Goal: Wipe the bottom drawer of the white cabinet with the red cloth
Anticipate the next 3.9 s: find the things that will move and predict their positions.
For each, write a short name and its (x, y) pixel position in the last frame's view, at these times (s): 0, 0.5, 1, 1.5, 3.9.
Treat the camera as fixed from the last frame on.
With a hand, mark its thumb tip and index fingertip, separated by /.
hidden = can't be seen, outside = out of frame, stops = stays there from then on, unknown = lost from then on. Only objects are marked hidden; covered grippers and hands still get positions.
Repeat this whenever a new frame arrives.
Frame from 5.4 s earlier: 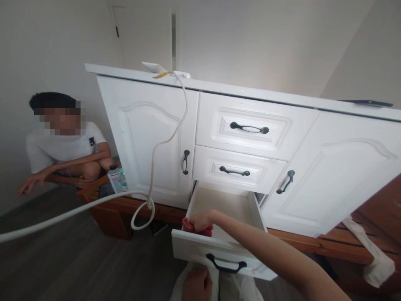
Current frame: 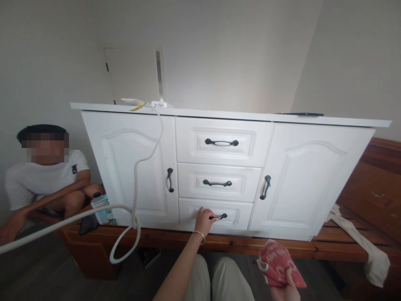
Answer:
red patterned cloth: (278, 263) (223, 232) (181, 209) (205, 232) (231, 200)

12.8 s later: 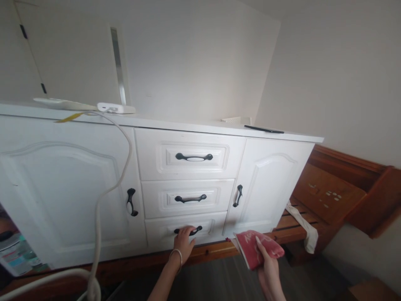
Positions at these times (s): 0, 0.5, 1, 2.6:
red patterned cloth: (257, 247) (209, 223) (152, 239) (225, 271)
left hand: (191, 241)/(195, 231) (182, 292)/outside unknown
right hand: (256, 242)/(259, 240) (203, 217)/(206, 214) (151, 252)/(147, 243) (229, 266)/(227, 266)

